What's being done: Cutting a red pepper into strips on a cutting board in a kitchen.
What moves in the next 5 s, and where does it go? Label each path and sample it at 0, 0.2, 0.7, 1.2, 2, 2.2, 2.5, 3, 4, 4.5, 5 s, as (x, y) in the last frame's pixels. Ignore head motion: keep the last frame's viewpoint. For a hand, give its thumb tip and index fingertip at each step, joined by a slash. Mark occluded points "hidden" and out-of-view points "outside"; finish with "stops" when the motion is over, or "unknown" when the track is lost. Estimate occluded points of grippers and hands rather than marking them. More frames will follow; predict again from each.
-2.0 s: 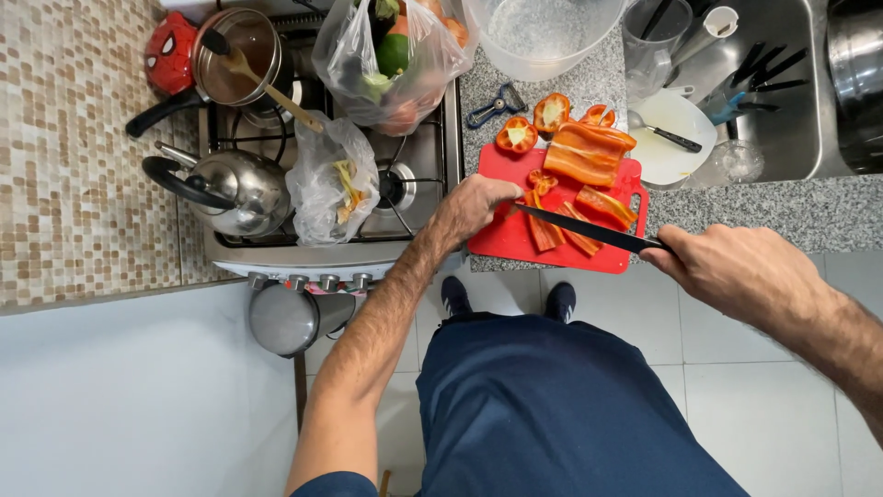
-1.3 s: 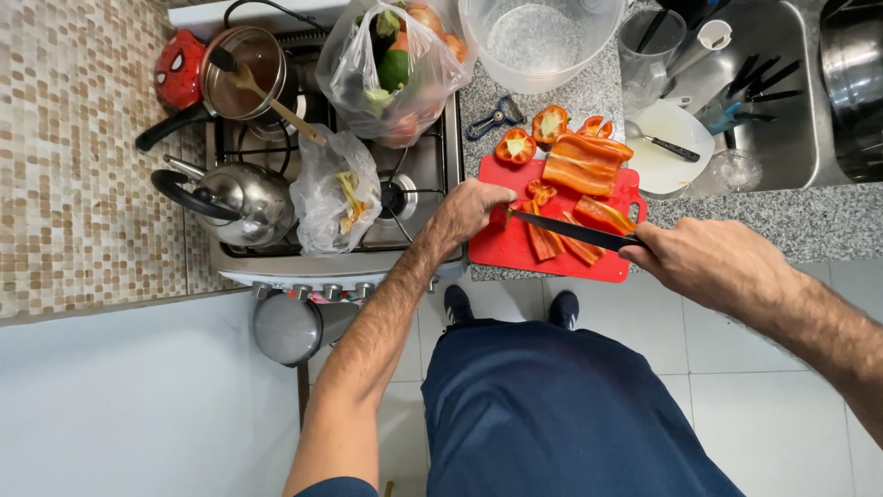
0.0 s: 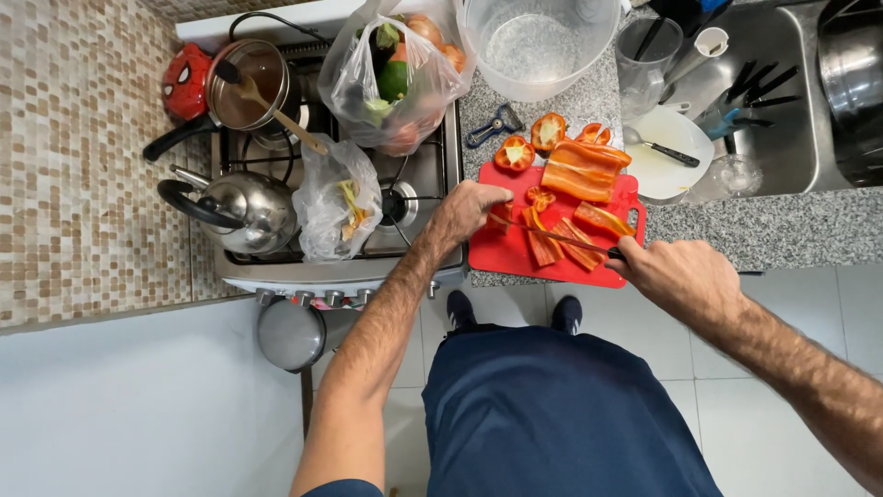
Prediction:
large black-handled knife: (573, 243) (572, 244) (581, 257) (618, 269) (671, 276) (669, 274) (674, 277) (694, 314) (702, 310) (713, 321) (732, 322)
red pepper slice with pale edge: (541, 242) (541, 242) (541, 242) (541, 242) (541, 242) (541, 242) (541, 242) (540, 235) (529, 205) stops
thin orange pepper sliver: hidden hidden (488, 239) (488, 239) (483, 240) (415, 220) (324, 193) stops
left hand: (487, 213)/(512, 194) (485, 209)/(513, 195) (484, 206)/(511, 190) (478, 192)/(486, 179) (467, 239)/(470, 239) (342, 197)/(336, 198) (388, 180)/(392, 173) (533, 233)/(515, 239) (567, 244)/(548, 232) (562, 248)/(563, 222) (564, 264)/(566, 242)
right hand: (613, 267)/(647, 259) (614, 267)/(649, 263) (613, 268)/(638, 273) (660, 298)/(685, 307) (709, 322)/(728, 332) (704, 320)/(718, 334) (702, 324)/(716, 336) (718, 362)/(724, 375) (734, 356)/(742, 365) (745, 367)/(752, 379) (774, 371)/(781, 377)

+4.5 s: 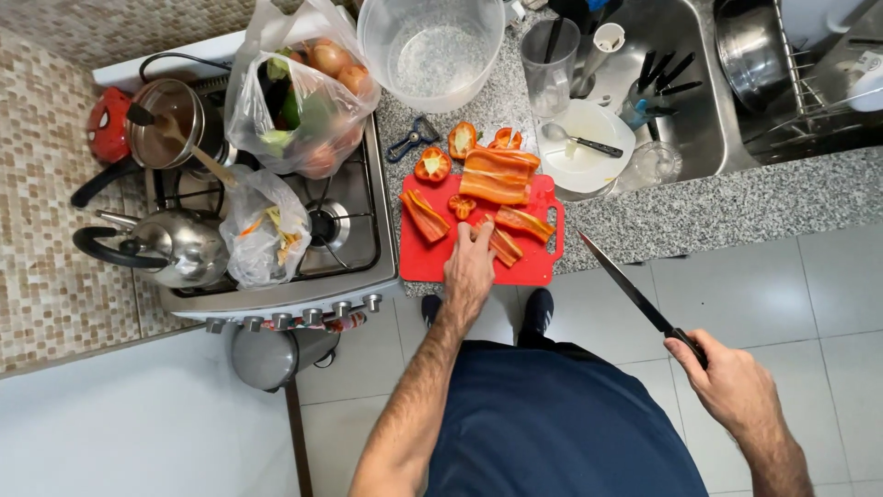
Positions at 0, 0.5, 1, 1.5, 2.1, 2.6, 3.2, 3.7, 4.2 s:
large black-handled knife: (643, 304) (662, 302) (677, 293) (661, 273) (708, 244) (709, 244) (622, 283) (628, 291) (626, 294)
ribbed rectangular pepper slice: (502, 244) (508, 255) (507, 251) (561, 185) (570, 165) (481, 214) (514, 256) (522, 252) (525, 255)
left hand: (493, 252)/(490, 226) (495, 266)/(493, 245) (499, 268)/(490, 240) (549, 178)/(546, 174) (560, 163)/(552, 156) (464, 207)/(470, 198) (498, 238)/(491, 226) (527, 280)/(514, 244) (526, 281)/(523, 242)
right hand: (674, 346)/(686, 356) (702, 346)/(714, 350) (723, 338)/(735, 344) (679, 309)/(698, 299) (718, 283)/(733, 281) (726, 293)/(729, 291) (665, 316)/(669, 307) (673, 319)/(679, 300) (667, 314)/(674, 296)

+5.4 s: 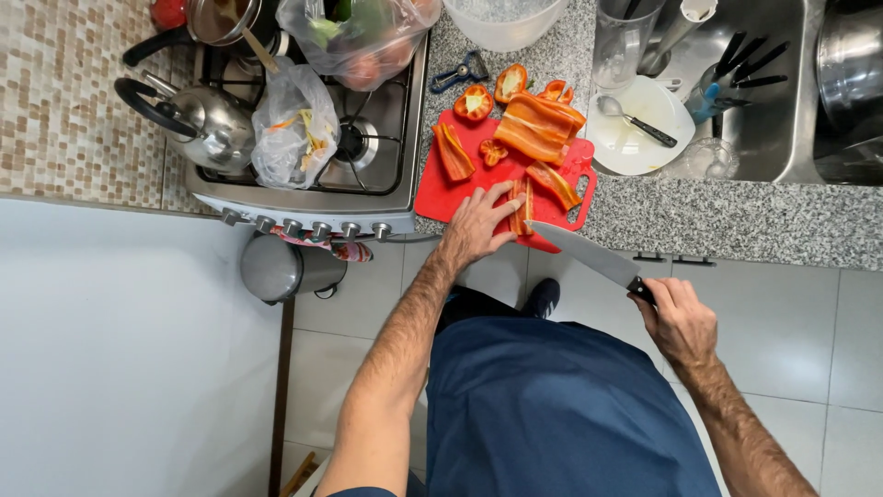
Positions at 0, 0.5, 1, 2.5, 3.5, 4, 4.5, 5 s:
large black-handled knife: (604, 264) (602, 269) (602, 269) (598, 257) (599, 255) (593, 254) (597, 253) (594, 241)
left hand: (515, 238)/(524, 199) (516, 240)/(520, 202) (516, 241)/(521, 203) (514, 240)/(520, 195) (508, 239)/(518, 191) (508, 239)/(519, 167) (508, 245)/(517, 168) (517, 244)/(510, 182)
right hand: (637, 292)/(649, 280) (641, 298)/(649, 285) (641, 296)/(649, 283) (636, 286)/(644, 272) (637, 288)/(643, 262) (628, 288)/(634, 267) (629, 287)/(636, 269) (627, 275)/(636, 265)

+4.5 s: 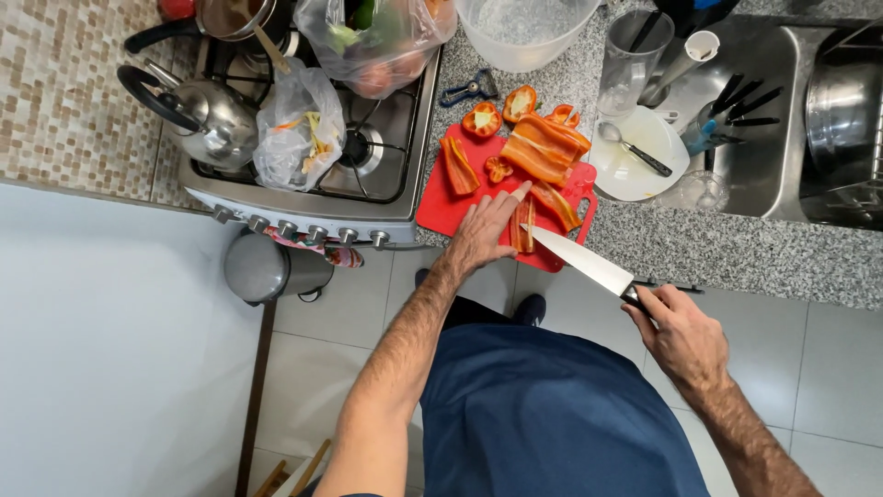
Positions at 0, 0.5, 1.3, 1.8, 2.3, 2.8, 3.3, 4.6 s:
large black-handled knife: (600, 271) (598, 259) (597, 253) (624, 245) (606, 161) (626, 155) (544, 117) (564, 175)
pale pepper pith sliver: (531, 235) (545, 229) (555, 216) (566, 162) (576, 111) (600, 94) outside (565, 84)
left hand: (511, 256)/(526, 181) (520, 256)/(517, 194) (517, 255)/(522, 212) (502, 248)/(516, 213) (522, 217)/(519, 200) (530, 212)/(522, 207) (501, 195)/(501, 195) (272, 99)/(271, 100)
right hand: (630, 306)/(638, 288) (628, 294)/(638, 284) (618, 292)/(631, 280) (632, 286)/(648, 280) (608, 207)/(623, 204) (631, 201)/(639, 200) (529, 190)/(531, 194) (547, 236)/(559, 223)

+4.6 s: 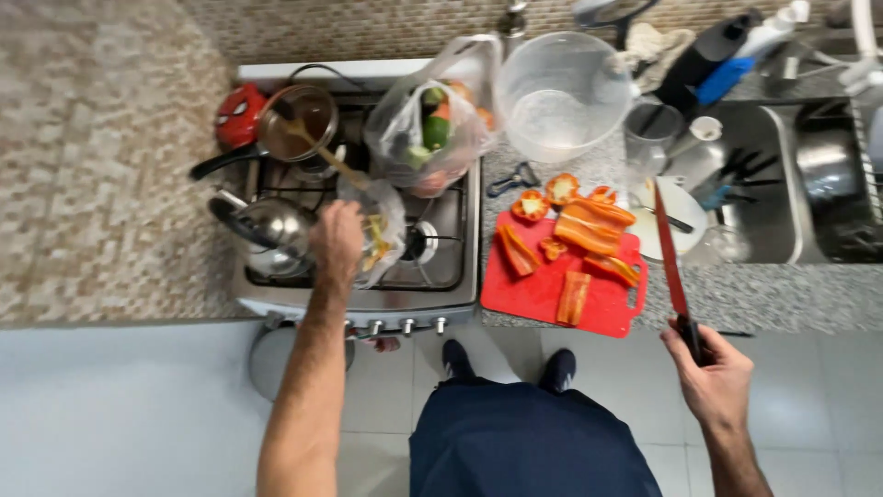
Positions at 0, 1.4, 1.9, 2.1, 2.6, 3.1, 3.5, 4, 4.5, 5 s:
large black-handled knife: (673, 276) (782, 318) (755, 343) (752, 348) (760, 332) (771, 320) (778, 321) (773, 324) (769, 327) (761, 328)
curved red pepper slice: (611, 268) (595, 280) (615, 281) (622, 283) (626, 283) (632, 279) (633, 279) (634, 281) stops
pale pepper pith sliver: (650, 191) (734, 230) (734, 230) hidden hidden hidden hidden hidden hidden hidden
left hand: (358, 215)/(356, 216) (636, 282)/(622, 291) (648, 282)/(643, 277) (659, 284)/(665, 261) (664, 281)/(670, 270) (661, 277)/(665, 267) stops
right hand: (668, 335)/(674, 320) (810, 363)/(806, 358) (807, 386)/(798, 380) (811, 389)/(799, 383) (829, 367)/(823, 366) (841, 354)/(841, 352) (848, 352)/(853, 353) (840, 351)/(847, 354) (830, 352)/(832, 354) (815, 350)/(816, 356)

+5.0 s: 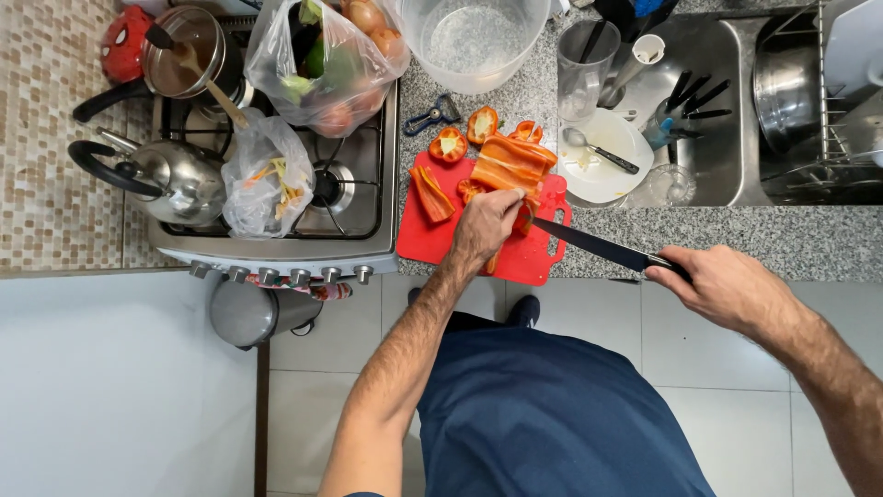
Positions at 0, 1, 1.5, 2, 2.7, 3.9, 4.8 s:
large black-handled knife: (615, 253) (624, 278) (609, 281) (573, 254) (622, 275) (696, 271) (669, 268)
left hand: (518, 208)/(523, 192) (502, 195)/(498, 186) (518, 246)/(516, 243) (252, 176)/(251, 180) (220, 184)/(206, 161) (483, 176)/(476, 159) (505, 172)/(485, 164)
right hand: (657, 271)/(666, 277) (671, 296)/(674, 299) (653, 309)/(656, 306) (606, 284)/(606, 282) (654, 321)/(669, 314) (731, 321)/(737, 310) (697, 316)/(705, 305)

